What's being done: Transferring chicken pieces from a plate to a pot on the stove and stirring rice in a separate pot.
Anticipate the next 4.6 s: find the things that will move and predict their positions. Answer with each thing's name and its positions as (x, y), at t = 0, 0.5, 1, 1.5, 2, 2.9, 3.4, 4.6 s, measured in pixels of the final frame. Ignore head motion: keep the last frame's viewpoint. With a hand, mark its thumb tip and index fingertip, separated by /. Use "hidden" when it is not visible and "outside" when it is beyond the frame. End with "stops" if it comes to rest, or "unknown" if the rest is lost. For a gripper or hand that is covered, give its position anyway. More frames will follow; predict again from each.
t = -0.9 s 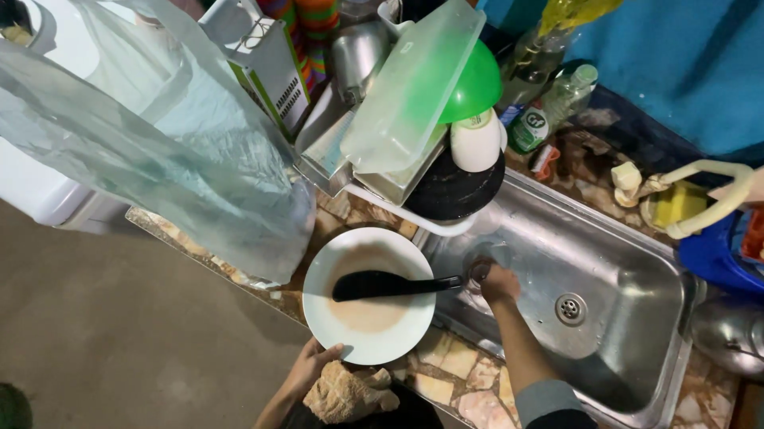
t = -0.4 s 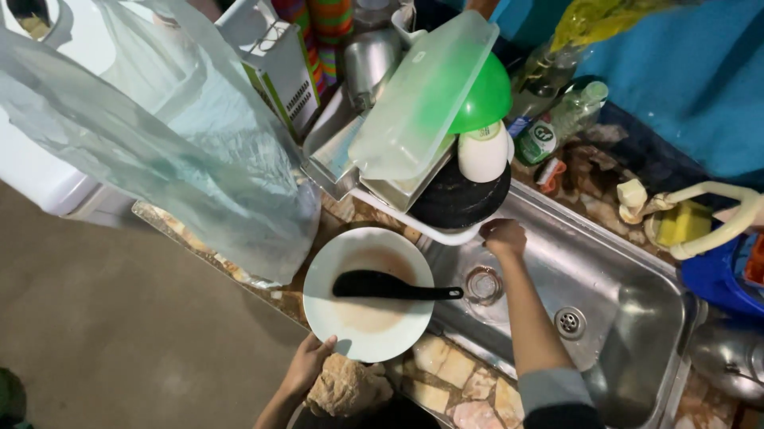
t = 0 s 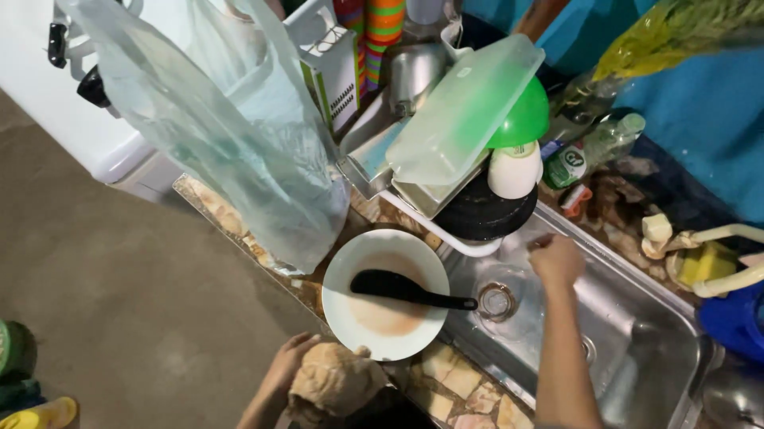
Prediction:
small clear plastic bag: (516, 248) (499, 137) outside (177, 1) hidden hidden hidden hidden
tan cloth towel: (335, 381) (335, 381) (335, 381) (335, 381) (335, 381) (141, 260) (117, 202) (80, 124)
left hand: (315, 336)/(313, 335) (268, 331)/(279, 324) (196, 297)/(210, 295) (196, 307)/(214, 303) (172, 300)/(197, 300) outside outside outside
right hand: (534, 247)/(537, 243) (526, 163)/(534, 157) outside outside (153, 9)/(192, 12) outside outside outside

